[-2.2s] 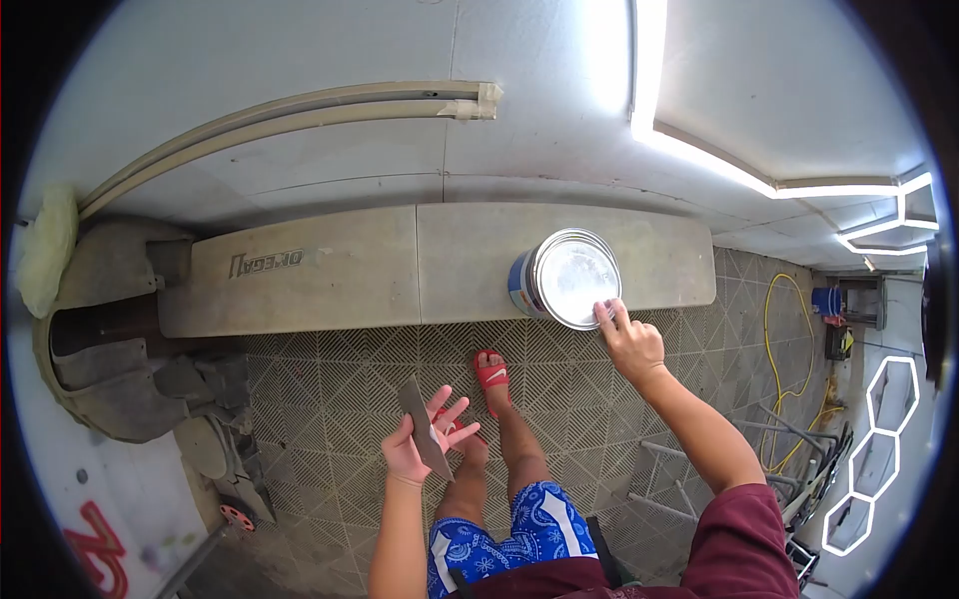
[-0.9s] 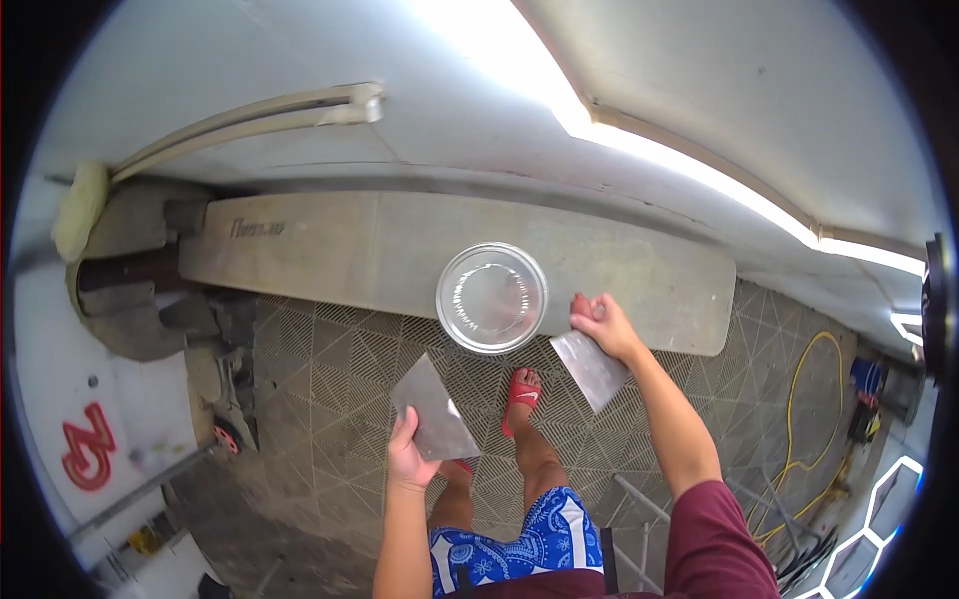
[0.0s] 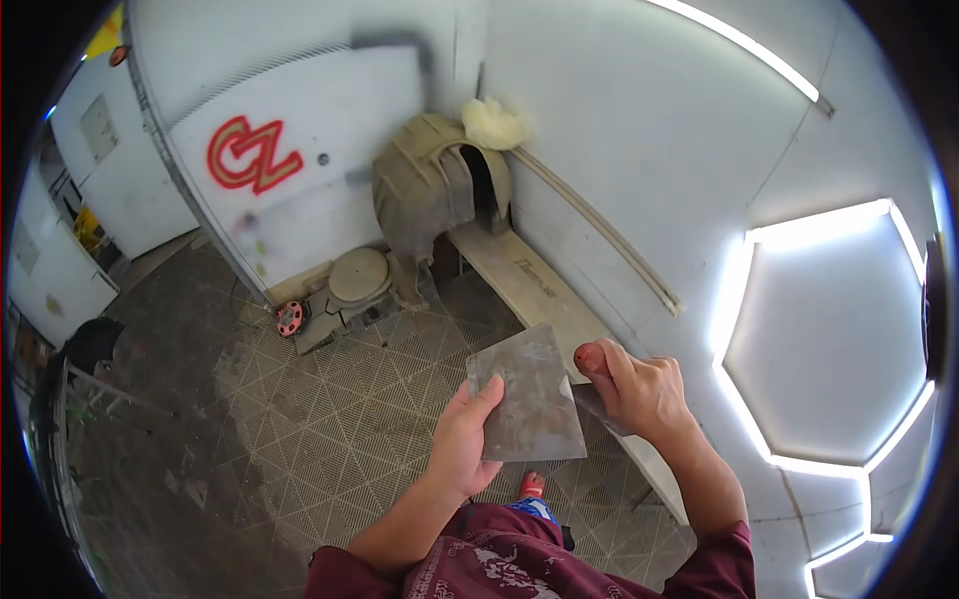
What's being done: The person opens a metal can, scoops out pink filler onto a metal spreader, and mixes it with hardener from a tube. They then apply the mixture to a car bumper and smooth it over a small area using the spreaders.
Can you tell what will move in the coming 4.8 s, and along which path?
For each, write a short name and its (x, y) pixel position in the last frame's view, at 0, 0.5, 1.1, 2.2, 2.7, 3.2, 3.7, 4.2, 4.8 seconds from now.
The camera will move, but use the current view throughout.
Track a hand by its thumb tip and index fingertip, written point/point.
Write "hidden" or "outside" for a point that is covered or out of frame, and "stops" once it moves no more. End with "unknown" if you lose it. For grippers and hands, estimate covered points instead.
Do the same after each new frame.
large metal spreader: (526, 398) (520, 401) hidden (612, 434) (610, 436) (609, 435) (607, 434) (606, 433) (631, 398)
small metal spreader: (599, 407) (606, 412) (674, 429) hidden hidden hidden hidden (692, 443) (668, 466)
red hardener tube: (590, 361) (593, 356) (667, 382) (677, 396) (674, 400) (671, 386) (669, 376) (701, 368) (681, 452)
left hand: (496, 376)/(512, 364) (487, 397)/(505, 370) unknown
right hand: (590, 365)/(598, 351) (602, 372)/(613, 358) (670, 375)/(667, 374) (674, 383)/(673, 383) (674, 381)/(680, 393) (680, 368)/(684, 383) (678, 360)/(691, 354) (698, 367)/(693, 354) (680, 447)/(672, 446)

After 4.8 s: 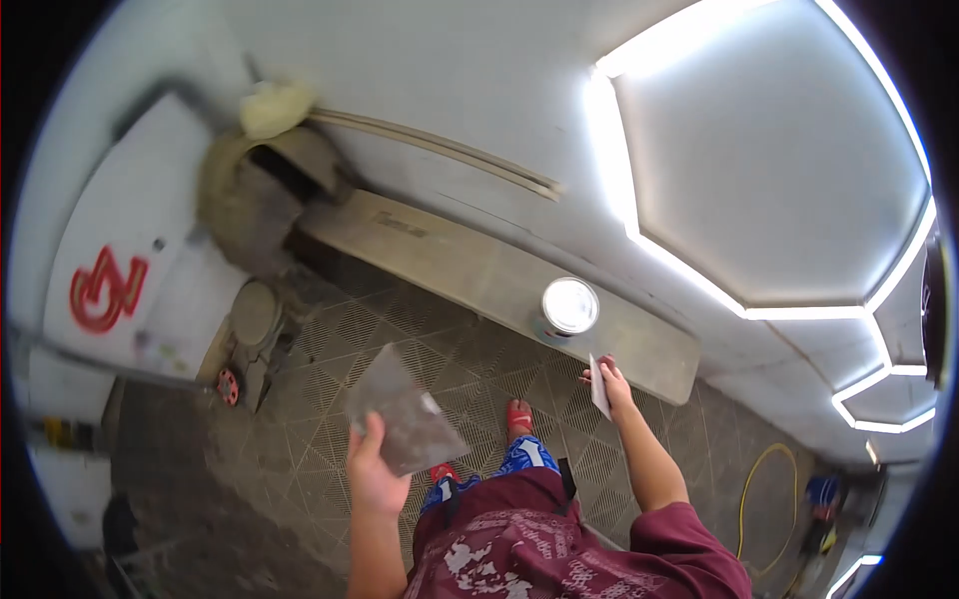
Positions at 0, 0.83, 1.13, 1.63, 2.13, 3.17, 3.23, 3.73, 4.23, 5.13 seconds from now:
large metal spreader: (405, 413) (459, 359) (344, 504) outside outside outside outside outside outside outside
small metal spreader: (598, 386) (606, 371) (527, 387) outside outside outside outside outside outside outside
red hardener tube: (607, 365) (606, 341) (606, 341) hidden hidden hidden hidden hidden hidden hidden
left hand: (375, 409)/(387, 386) (448, 362)/(450, 349) (331, 516)/(324, 489) outside outside outside outside outside outside outside
right hand: (602, 360)/(595, 360) (612, 367)/(608, 355) (529, 366)/(516, 360) outside outside outside outside outside outside outside

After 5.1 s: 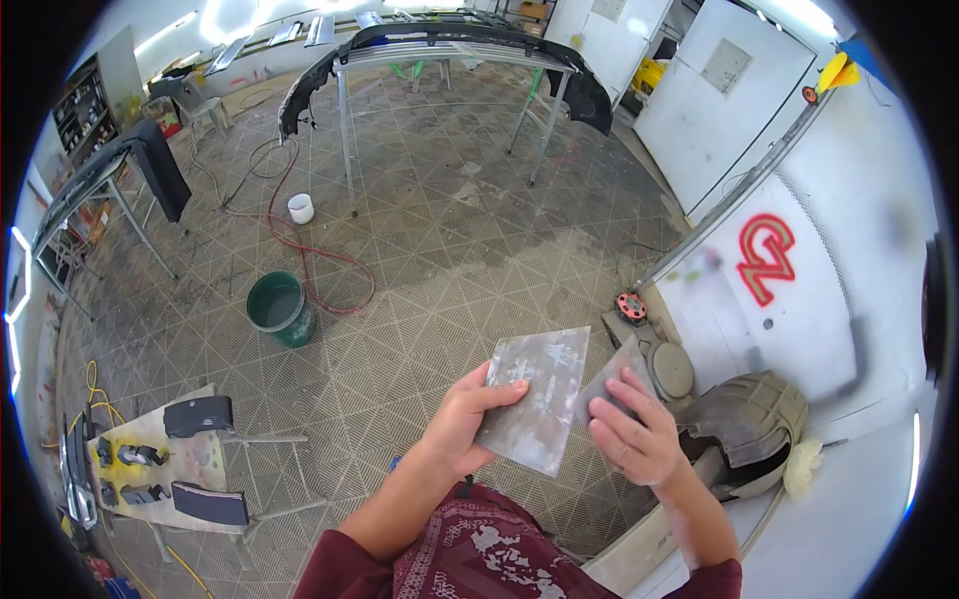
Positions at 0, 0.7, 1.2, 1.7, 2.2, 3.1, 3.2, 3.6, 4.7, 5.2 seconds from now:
large metal spreader: (533, 397) (538, 390) (539, 386) (534, 366) (509, 331) (452, 325) (446, 313) (447, 289) (519, 214) (560, 209)
small metal spreader: (613, 386) (625, 380) (634, 363) (620, 351) (603, 357) (560, 331) (552, 317) (508, 310) (593, 227) (616, 204)
left hand: (519, 379)/(531, 356) (525, 371)/(530, 339) (527, 365)/(538, 333) (519, 344)/(535, 318) (508, 328)/(502, 298) (441, 303)/(458, 288) (436, 295)/(449, 279) (441, 285)/(444, 269) (517, 205)/(514, 195) (556, 195)/(550, 192)
right hand: (599, 435)/(593, 418) (611, 430)/(604, 419) (627, 424)/(606, 410) (619, 408)/(596, 390) (588, 400)/(568, 359) (553, 370)/(534, 346) (551, 354)/(532, 327) (506, 342)/(486, 306) (591, 249)/(578, 225) (608, 231)/(595, 211)

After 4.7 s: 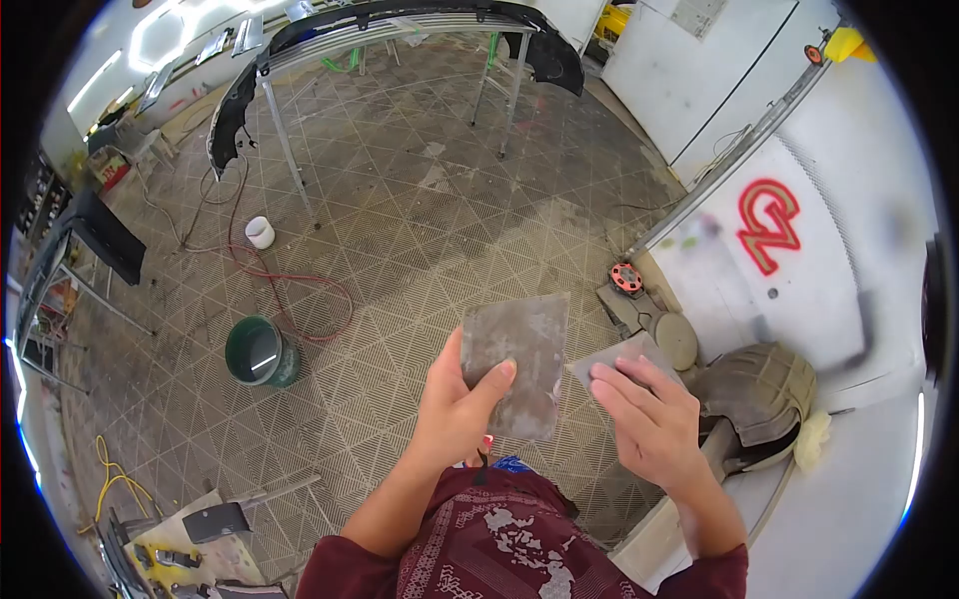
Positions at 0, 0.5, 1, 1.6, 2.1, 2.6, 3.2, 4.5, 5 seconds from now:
large metal spreader: (514, 364) (565, 295) (523, 236) (459, 227) (433, 222) (435, 238) (432, 228) (438, 241) (426, 221)
small metal spreader: (623, 371) (644, 286) (601, 230) (529, 219) (496, 217) (498, 226) (513, 233) (528, 240) (500, 234)
left hand: (511, 357)/(502, 321) (559, 278)/(547, 261) (517, 228)/(502, 210) (443, 209)/(449, 199) (425, 212)/(424, 197) (418, 222)/(427, 211) (428, 219)/(423, 203) (418, 224)/(429, 210) (421, 211)/(415, 193)
right hand: (619, 402)/(603, 378) (635, 331)/(619, 309) (605, 256)/(585, 234) (530, 258)/(507, 240) (507, 245)/(479, 219) (501, 268)/(473, 249) (513, 267)/(483, 243) (539, 272)/(509, 253) (515, 268)/(480, 238)

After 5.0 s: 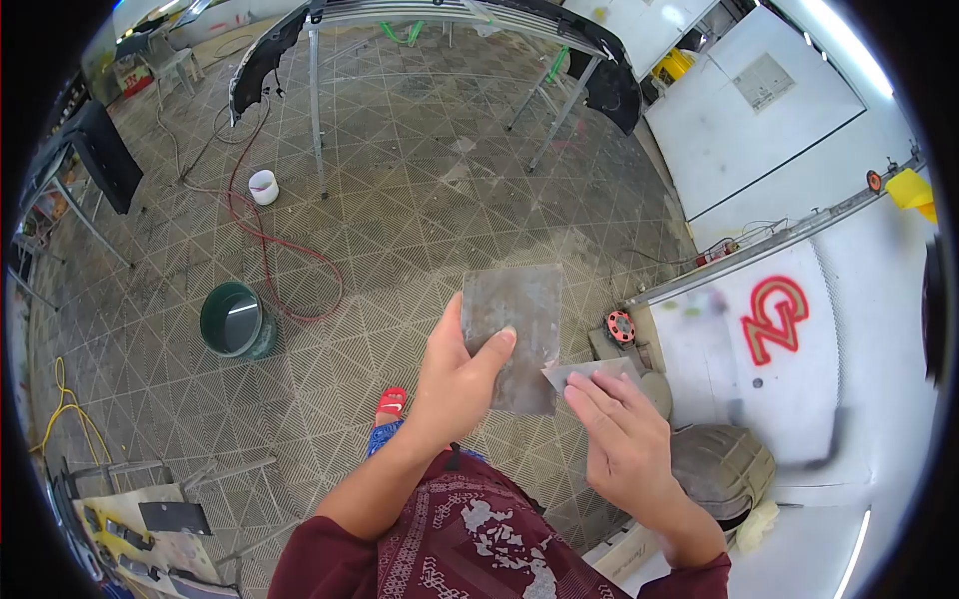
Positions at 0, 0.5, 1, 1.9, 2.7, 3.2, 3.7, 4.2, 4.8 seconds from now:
large metal spreader: (511, 337) (499, 341) (511, 338) (559, 335) (563, 314) (573, 307) (557, 327) (554, 317) (556, 335)
small metal spreader: (593, 382) (599, 350) (592, 364) (635, 343) (641, 339) (629, 340) (644, 350) (619, 360) (628, 355)
left hand: (512, 328)/(500, 287) (492, 322)/(489, 289) (506, 318)/(505, 289) (551, 318)/(549, 292) (562, 299)/(555, 273) (571, 295)/(560, 263) (553, 310)/(551, 280) (555, 308)/(544, 275) (548, 311)/(548, 276)
right hand: (596, 420)/(574, 386) (606, 390)/(590, 367) (588, 408)/(565, 378) (633, 384)/(620, 364) (632, 382)/(617, 351) (643, 374)/(635, 340) (636, 390)/(627, 370) (619, 399)/(611, 363) (622, 393)/(612, 377)

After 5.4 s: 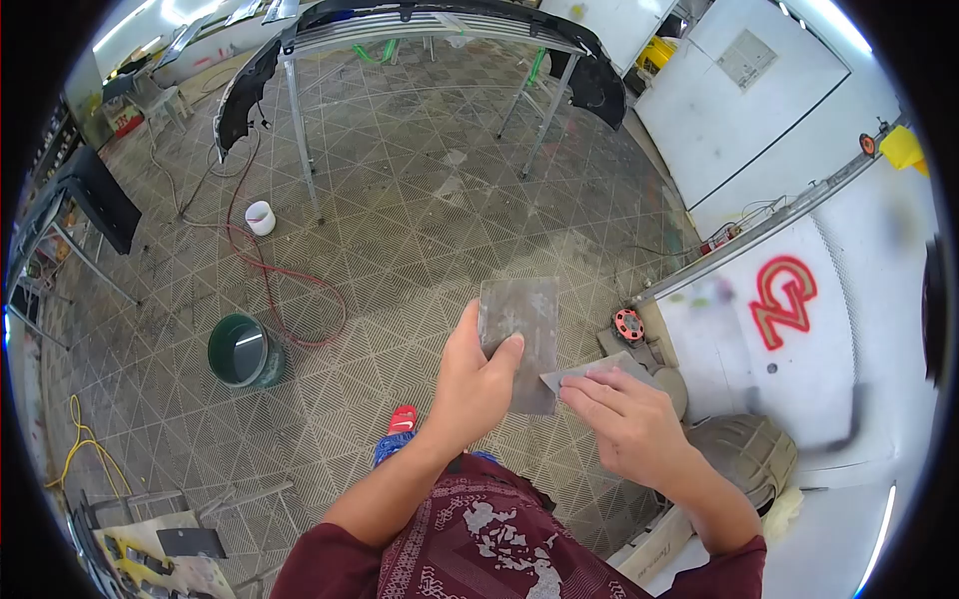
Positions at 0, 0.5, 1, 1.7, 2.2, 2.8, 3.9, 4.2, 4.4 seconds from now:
large metal spreader: (518, 341) (522, 350) (520, 320) (529, 333) (505, 333) (514, 331) (515, 359) (501, 359) (499, 354)
small metal spreader: (602, 383) (614, 352) (614, 383) (618, 361) (603, 351) (612, 381) (596, 394) (580, 387) (599, 379)
left hand: (518, 331)/(512, 301) (510, 334)/(516, 307) (521, 318)/(512, 284) (526, 330)/(518, 292) (491, 316)/(484, 279) (516, 327)/(503, 293) (510, 354)/(501, 316) (491, 344)/(480, 308) (480, 340)/(480, 301)
right hand: (605, 407)/(578, 382) (611, 399)/(588, 385) (605, 414)/(584, 384) (608, 398)/(590, 363) (595, 402)/(575, 380) (602, 415)/(580, 387) (584, 433)/(567, 406) (576, 439)/(558, 411) (587, 409)/(570, 387)

